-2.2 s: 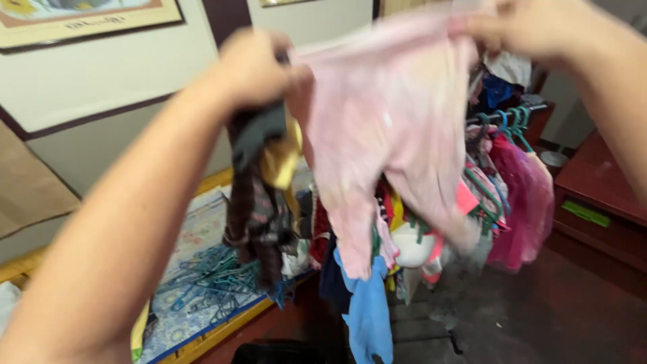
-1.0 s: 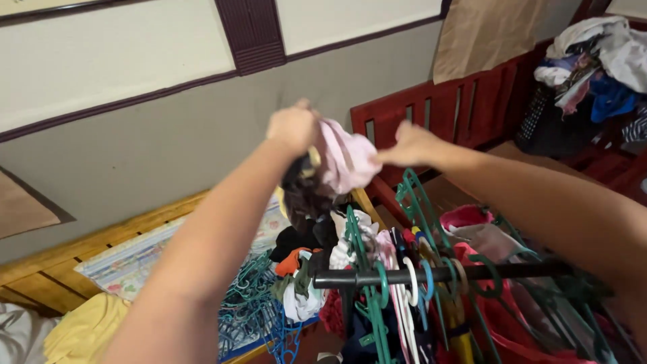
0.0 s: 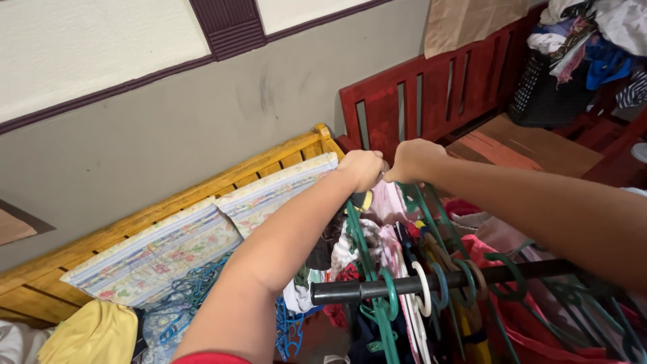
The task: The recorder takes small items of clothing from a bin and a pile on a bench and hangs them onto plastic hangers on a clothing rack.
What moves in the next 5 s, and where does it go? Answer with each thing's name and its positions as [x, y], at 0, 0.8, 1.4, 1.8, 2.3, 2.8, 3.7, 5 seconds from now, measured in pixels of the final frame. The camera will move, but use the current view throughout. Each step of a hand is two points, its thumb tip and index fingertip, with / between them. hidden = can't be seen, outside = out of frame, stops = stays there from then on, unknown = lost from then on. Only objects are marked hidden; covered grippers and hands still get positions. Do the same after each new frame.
light pink baby pants: [387, 200] [391, 200] [389, 197] [392, 191] [394, 203] [389, 183] [375, 200] [381, 204]
dark striped baby pants: [329, 238] [336, 214] [336, 213] [340, 209] [340, 217] [341, 217] [343, 217] [346, 221]
green clip hanger: [433, 220] [427, 213] [429, 211] [429, 213] [432, 225] [431, 205] [420, 216] [425, 221]
left hand: [379, 177]/[386, 175] [379, 173]/[382, 171] [379, 171]/[382, 168] [380, 162]/[385, 160] [387, 163]/[387, 160] [392, 222]/[392, 215] [377, 191]/[376, 185] [384, 193]/[387, 191]
right hand: [389, 179]/[412, 180] [403, 159]/[403, 151] [402, 152]/[405, 144] [404, 160]/[406, 150] [396, 192]/[397, 192] [402, 160]/[399, 158] [387, 184]/[391, 180] [395, 188]/[408, 176]

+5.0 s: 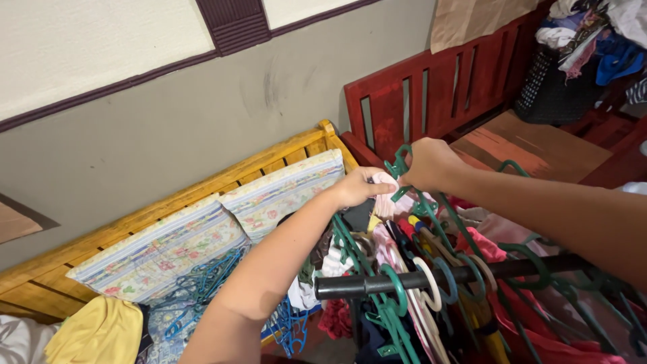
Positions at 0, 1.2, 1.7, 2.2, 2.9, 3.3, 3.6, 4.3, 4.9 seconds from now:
dark striped baby pants: [354, 217] outside outside outside outside outside outside outside outside
green clip hanger: [435, 217] hidden outside outside outside outside outside outside outside
left hand: [392, 189]/[395, 187] [76, 302]/[83, 318] outside outside outside [505, 357]/[510, 351] outside outside/[524, 363] outside
right hand: [404, 184]/[418, 171] outside outside outside outside outside outside outside outside

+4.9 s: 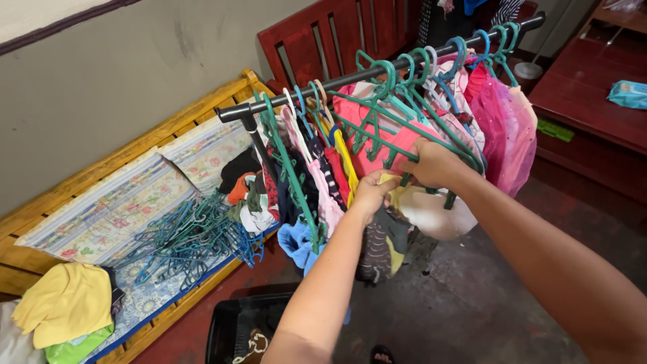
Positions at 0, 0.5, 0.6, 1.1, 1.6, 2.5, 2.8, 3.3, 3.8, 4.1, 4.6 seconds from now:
yellow baby pants: [394, 202] [400, 220] [397, 224] [399, 218] [397, 212] [389, 207] stops
dark striped baby pants: [379, 243] [375, 257] [367, 264] [371, 242] [372, 236] [385, 212] [457, 243] [383, 225] [386, 226] [364, 214] [363, 211]
green clip hanger: [389, 133] [394, 128] [391, 128] [391, 129] [390, 133] [381, 141] [381, 141] [381, 141] [381, 141] [382, 123] [372, 110]
left hand: [399, 182]/[400, 179] [388, 216]/[382, 212] [379, 223]/[375, 223] [384, 194]/[383, 190] [389, 177]/[386, 173] [372, 116]/[374, 121] [399, 230]/[390, 186] [357, 184]/[361, 177] [384, 178]/[374, 165] [358, 174]/[350, 172] [364, 163]/[364, 165]
right hand: [402, 167]/[409, 163] [391, 160]/[401, 160] [386, 162]/[412, 159] [394, 159]/[410, 151] [399, 161]/[402, 156] [389, 196]/[387, 189] [414, 189]/[406, 203] [438, 190]/[446, 175] [378, 156]/[376, 158] [374, 136]/[392, 123] [379, 139]/[388, 139]

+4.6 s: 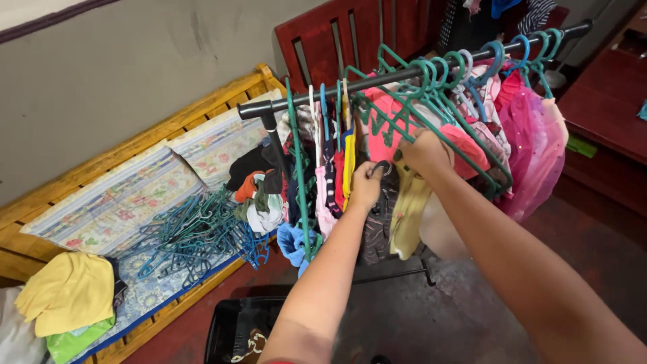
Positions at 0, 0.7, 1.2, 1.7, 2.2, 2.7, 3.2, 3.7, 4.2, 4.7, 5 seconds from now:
dark striped baby pants: [378, 217] [377, 212] [377, 210] [379, 206] [387, 209] [377, 204] [376, 210] [388, 203] [390, 195] [387, 164] [392, 167]
green clip hanger: [414, 121] [411, 117] [415, 120] [433, 126] [421, 131] [413, 137] [414, 120] [413, 116] [416, 112] [413, 107] [426, 136]
white bra pad: [441, 231] [441, 231] [441, 231] [441, 231] [441, 231] [441, 231] [441, 231] [441, 231] [441, 231] [456, 219] [474, 238]
left hand: [382, 168]/[383, 170] [382, 163]/[381, 158] [380, 156]/[377, 155] [395, 153]/[392, 147] [402, 159]/[399, 152] [371, 208]/[366, 197] [356, 201]/[340, 203] [378, 167]/[379, 164] [381, 155]/[383, 152] [386, 159]/[373, 149] [388, 167]/[374, 144]
right hand: [402, 145]/[411, 146] [388, 138]/[404, 130] [396, 149]/[414, 155] [402, 162]/[421, 156] [400, 168]/[415, 162] [376, 149]/[377, 141] [386, 133]/[389, 129] [405, 154]/[401, 144] [402, 156]/[402, 146] [423, 138]/[434, 131] [436, 136]/[446, 138]

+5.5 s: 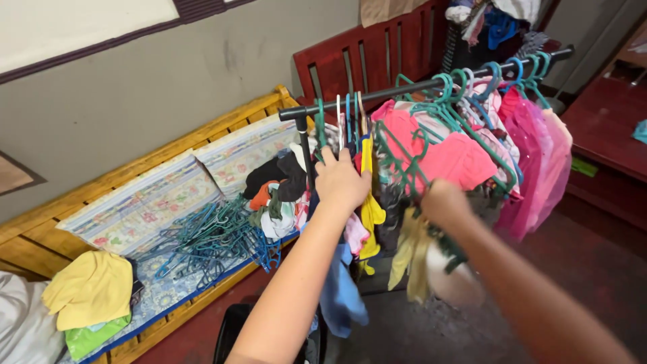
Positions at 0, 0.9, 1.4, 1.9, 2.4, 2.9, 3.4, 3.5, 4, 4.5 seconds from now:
light pink baby pants: hidden hidden outside [206, 191] [236, 160] stops
yellow baby pants: [412, 253] [312, 272] [46, 321] [230, 278] [273, 256] [312, 249] stops
dark striped baby pants: [389, 212] [290, 177] [170, 133] [271, 192] [290, 200] hidden hidden hidden hidden hidden
green clip hanger: [412, 177] [343, 138] [234, 76] [274, 171] [293, 170] [292, 166] [314, 165] [314, 170] [312, 165] [283, 186]
white bra pad: [453, 275] [377, 274] [233, 271] [321, 266] [321, 258] [366, 239] stops
green clip hanger with blue garment: [339, 273] [339, 273] [339, 273] [339, 273] [339, 273] [324, 219] [382, 215] [391, 213] [382, 228] [382, 228]
bunch of small tops on hangers: [362, 197] [339, 158] [339, 158] [339, 158] [339, 158] [343, 134] [384, 132] [386, 131] [413, 157] [351, 172]
left hand: [367, 174]/[344, 152] [307, 107]/[316, 114] [109, 62]/[155, 57] [244, 168]/[253, 174] [289, 180]/[290, 192] [292, 156]/[292, 151] [321, 165]/[321, 159] [334, 163]/[328, 159] [345, 156]/[340, 175] [205, 234]/[206, 234]

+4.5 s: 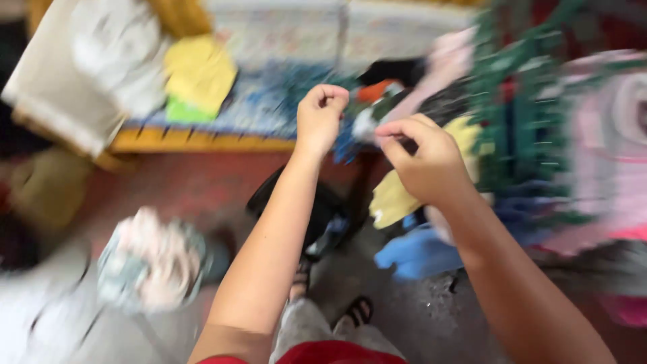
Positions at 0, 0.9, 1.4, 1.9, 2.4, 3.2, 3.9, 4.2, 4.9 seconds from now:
white underwear with black trim: hidden [302, 228] [303, 215] [277, 210] [282, 215] [273, 223] hidden hidden hidden
light blue patterned underwear: hidden [346, 219] [346, 219] [346, 219] [335, 211] [286, 208] [293, 184] [262, 174] [252, 141]
pale pink red-dotted underwear: hidden hidden hidden hidden hidden [323, 221] [325, 178] [310, 162] [255, 184]
left hand: [344, 97]/[344, 98] [280, 227]/[282, 223] [293, 213]/[299, 215] [276, 225]/[264, 215] [279, 223]/[282, 218] [280, 219]/[278, 220] [296, 181]/[295, 181] [259, 148]/[259, 153] [229, 160]/[229, 164]
right hand: [384, 143]/[381, 134] [312, 234]/[309, 230] [312, 214]/[306, 220] [315, 225]/[314, 222] [333, 226]/[339, 225] [328, 231]/[329, 230] [340, 164]/[343, 159] [330, 149]/[333, 148] [285, 174]/[275, 178]

